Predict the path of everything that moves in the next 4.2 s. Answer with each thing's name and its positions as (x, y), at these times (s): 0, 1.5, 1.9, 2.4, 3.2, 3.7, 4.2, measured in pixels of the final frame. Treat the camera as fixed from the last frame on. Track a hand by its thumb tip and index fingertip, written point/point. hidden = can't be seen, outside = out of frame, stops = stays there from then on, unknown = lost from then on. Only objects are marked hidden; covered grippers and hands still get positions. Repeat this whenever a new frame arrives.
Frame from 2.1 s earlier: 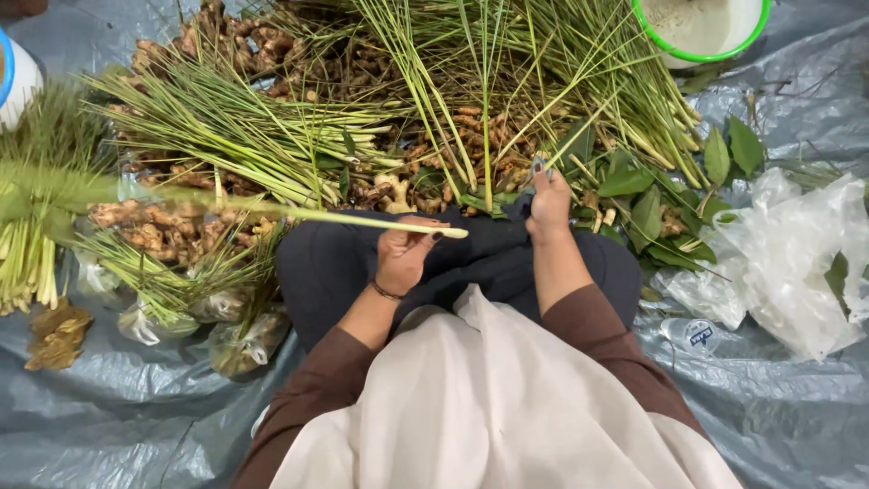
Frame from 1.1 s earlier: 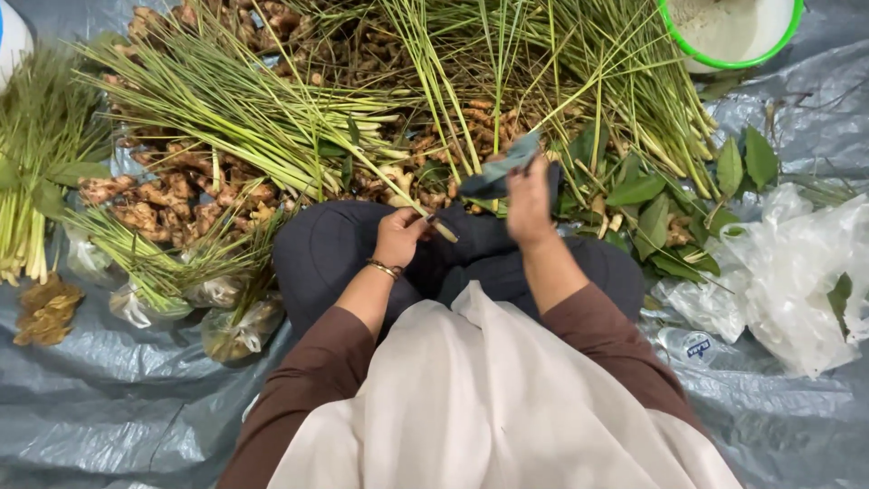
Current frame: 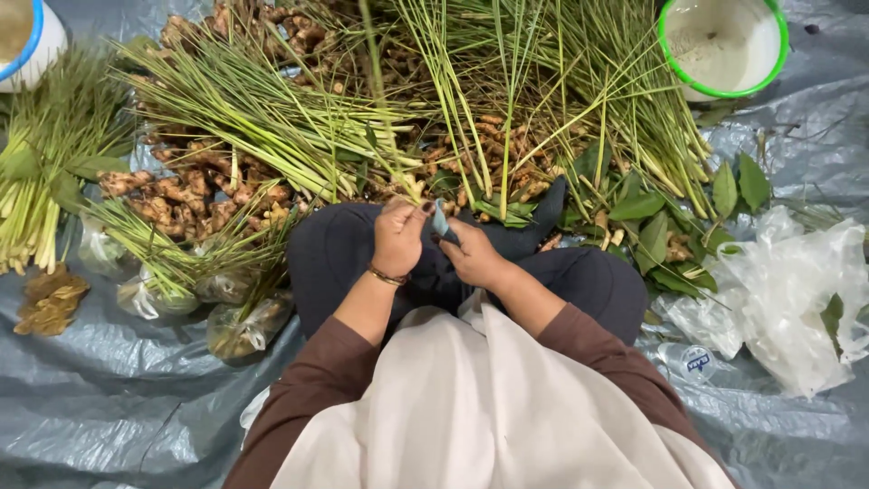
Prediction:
blue-grey cloth: (441, 221) (504, 199) (484, 222) (496, 204) (452, 225) (446, 233) (475, 268)
pale lemongrass stalk: (384, 129) (347, 143) (374, 146) (367, 158) (385, 170) (459, 142) (547, 156)
left hand: (420, 203)/(427, 212) (418, 210)/(430, 211) (439, 224)/(444, 228) (434, 218)/(437, 223) (444, 226)/(444, 206) (445, 237)/(450, 226) (474, 260)/(480, 263)
right hand: (441, 238)/(435, 229) (508, 207)/(502, 193) (537, 202)/(525, 201) (536, 200)/(530, 190) (471, 237)/(473, 213) (486, 202)/(479, 178) (544, 151)/(528, 183)

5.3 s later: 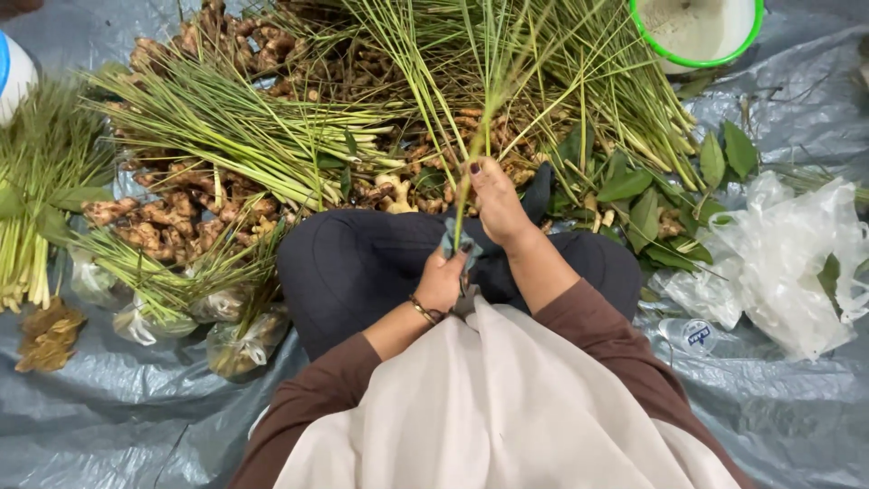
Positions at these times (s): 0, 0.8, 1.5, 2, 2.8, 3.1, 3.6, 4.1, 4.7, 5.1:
blue-grey cloth: (458, 249) (405, 214) (393, 203) (309, 169) (220, 191) (397, 202) (435, 222) (470, 260) (467, 276) (428, 241)
pale lemongrass stalk: (481, 136) (319, 165) (322, 144) (329, 203) (446, 183) (424, 128) (426, 143) (517, 174) (534, 183) (542, 174)
left hand: (465, 249)/(470, 248) (396, 213)/(413, 226) (382, 194)/(398, 213) (297, 162)/(318, 183) (185, 178)/(218, 179) (381, 192)/(384, 186) (433, 211)/(442, 237) (471, 249)/(474, 253) (469, 269)/(469, 281) (416, 241)/(424, 261)
right hand: (472, 164)/(467, 169) (437, 245)/(443, 240) (428, 261)/(441, 264) (463, 282)/(476, 297) (565, 252)/(565, 275) (477, 238)/(476, 267) (459, 249)/(455, 254) (486, 202)/(474, 224) (523, 190)/(507, 212) (481, 209)/(477, 224)

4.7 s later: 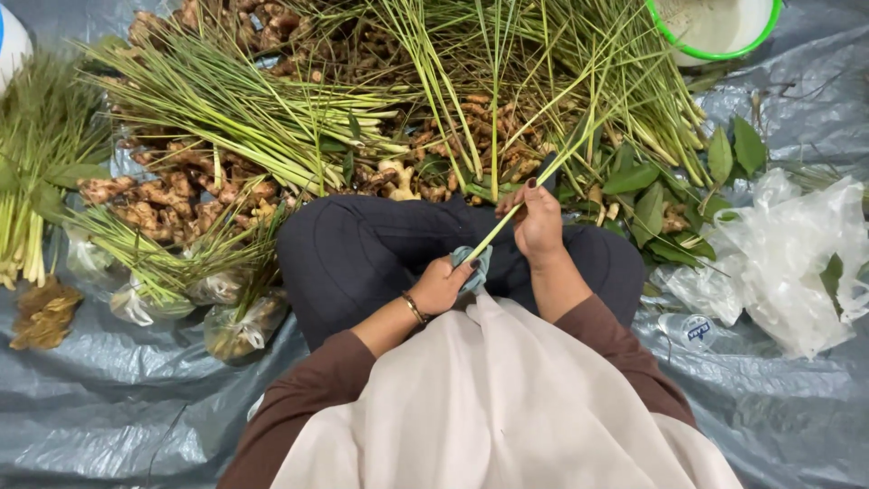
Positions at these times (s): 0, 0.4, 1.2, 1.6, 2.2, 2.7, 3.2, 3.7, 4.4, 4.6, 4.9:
blue-grey cloth: (472, 266) (433, 230) (451, 238) (449, 231) (464, 243) (465, 243) (462, 233) (381, 158) (473, 221) (484, 237) (486, 252)
pale lemongrass stalk: (550, 170) (557, 162) (490, 136) (593, 143) (532, 66) (506, 85) (512, 103) stops
lemongrass stalk with long green leaves: (494, 88) (494, 88) (494, 88) (494, 88) (494, 88) (494, 88) (488, 99) (378, 159) (537, 166) (535, 191) (534, 198)
left hand: (475, 259)/(474, 271) (421, 230)/(429, 251) (460, 236)/(454, 254) (450, 244)/(444, 262) (466, 253)/(458, 266) (468, 253)/(460, 267) (457, 233)/(460, 263) (391, 169)/(396, 168) (477, 223)/(466, 249) (489, 232)/(475, 255) (486, 252)/(475, 273)
right hand: (532, 180)/(515, 202) (489, 199)/(483, 214) (457, 207)/(462, 217) (549, 165)/(545, 161) (524, 140)/(523, 122) (500, 153)/(507, 133) (483, 172)/(481, 170) (441, 249)/(431, 255) (488, 208)/(471, 224) (512, 193)/(490, 224) (526, 178)/(519, 205)

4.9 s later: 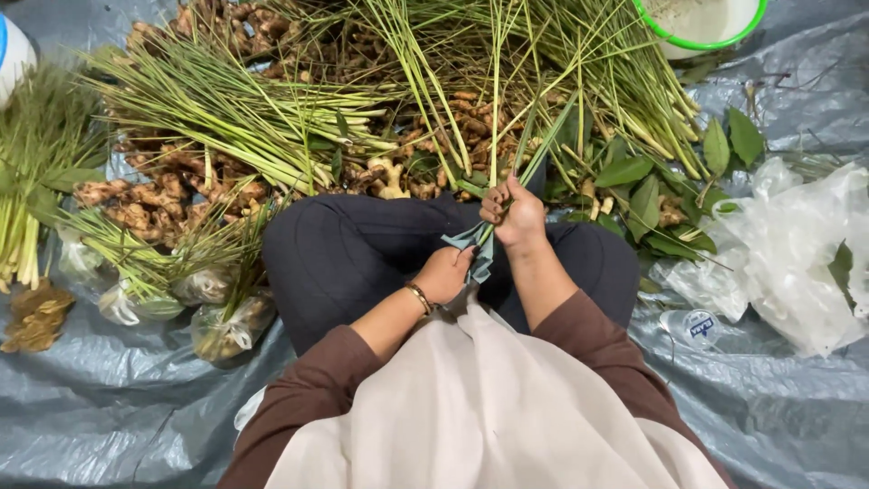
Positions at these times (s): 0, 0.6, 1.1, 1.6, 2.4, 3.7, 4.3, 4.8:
blue-grey cloth: (474, 249) (454, 271) (430, 291) (458, 226) (458, 269) (423, 276) (394, 191) (393, 194)
lemongrass stalk with long green leaves: (513, 187) (518, 194) (550, 184) (493, 208) (506, 197) (447, 167) (407, 158) (381, 161)
left hand: (473, 248)/(464, 271) (455, 272)/(445, 299) (437, 291)/(430, 319) (443, 238)/(452, 254) (455, 265)/(449, 284) (420, 270)/(418, 294) (395, 210)/(398, 205) (399, 189)/(394, 190)
right hand: (510, 173)/(505, 200) (532, 160)/(525, 184) (587, 150)/(576, 172) (511, 168)/(502, 201) (523, 162)/(512, 192) (436, 225)/(422, 231) (438, 235)/(431, 231) (428, 251)/(425, 260)

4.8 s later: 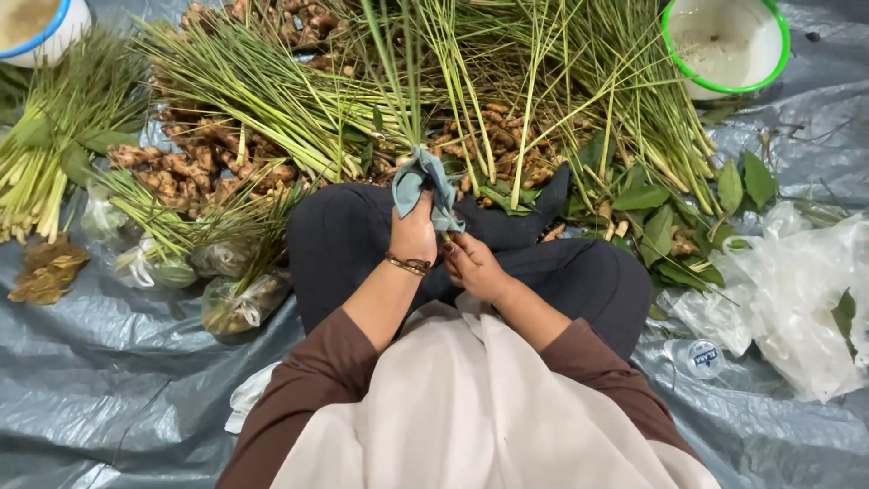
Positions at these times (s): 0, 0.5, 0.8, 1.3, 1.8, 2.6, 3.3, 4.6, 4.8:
blue-grey cloth: (424, 183) (386, 170) (364, 162) (358, 150) (345, 121) (447, 140) (476, 171) (463, 197) (477, 204)
lemongrass stalk with long green leaves: (418, 149) (389, 176) (375, 183) (386, 186) (398, 189) (443, 115) (501, 143) (510, 120) (513, 116)
left hand: (432, 178)/(424, 180) (388, 166)/(398, 180) (355, 152)/(366, 159) (360, 149)/(370, 153) (350, 132)/(360, 133) (445, 148)/(457, 155) (478, 176)/(474, 197) (470, 201)/(464, 225) (493, 211)/(480, 228)
right hand: (448, 244)/(444, 253) (450, 259)/(445, 275) (467, 278)/(464, 295) (490, 298)/(487, 314) (503, 307)/(501, 322) (463, 186)/(457, 198) (497, 152)/(492, 157) (489, 156)/(483, 163) (500, 152)/(492, 166)

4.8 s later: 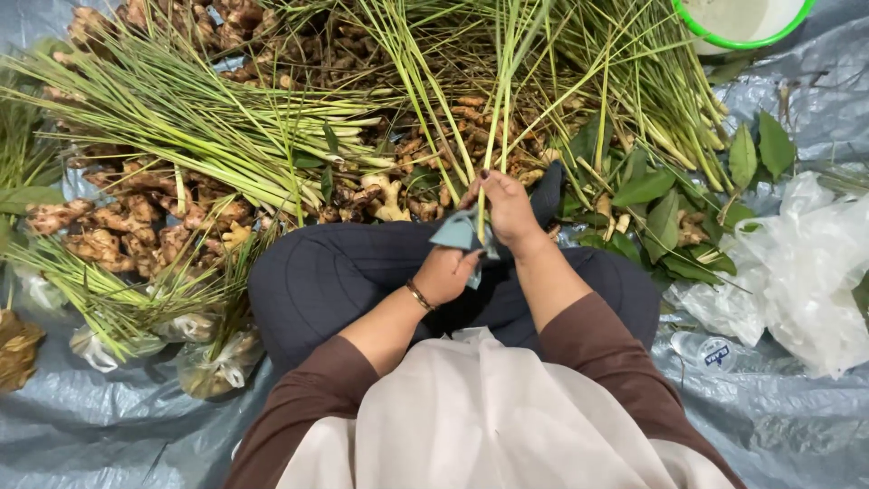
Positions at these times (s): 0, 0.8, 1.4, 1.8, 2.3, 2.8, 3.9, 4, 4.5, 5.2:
blue-grey cloth: (462, 238) (451, 249) (423, 213) (454, 201) (421, 194) (434, 195) (466, 261) (467, 264) (451, 241) (452, 249)
lemongrass stalk with long green leaves: (493, 129) (466, 131) (506, 129) (429, 144) (397, 140) (398, 136) (524, 156) (538, 160) (493, 133) (427, 136)
left hand: (481, 246)/(469, 263) (480, 244)/(480, 239) (409, 209)/(421, 221) (424, 208)/(435, 212) (391, 184)/(410, 188) (412, 183)/(426, 192) (475, 228)/(479, 250) (480, 229)/(482, 254) (446, 220)/(452, 244) (457, 225)/(459, 237)
right hand: (482, 173)/(474, 191) (466, 188)/(460, 212) (477, 195)/(483, 211) (445, 210)/(463, 221) (437, 223)/(453, 228) (438, 219)/(448, 230) (523, 150)/(513, 168) (535, 148)/(524, 166) (456, 192)/(455, 194) (445, 219)/(463, 224)

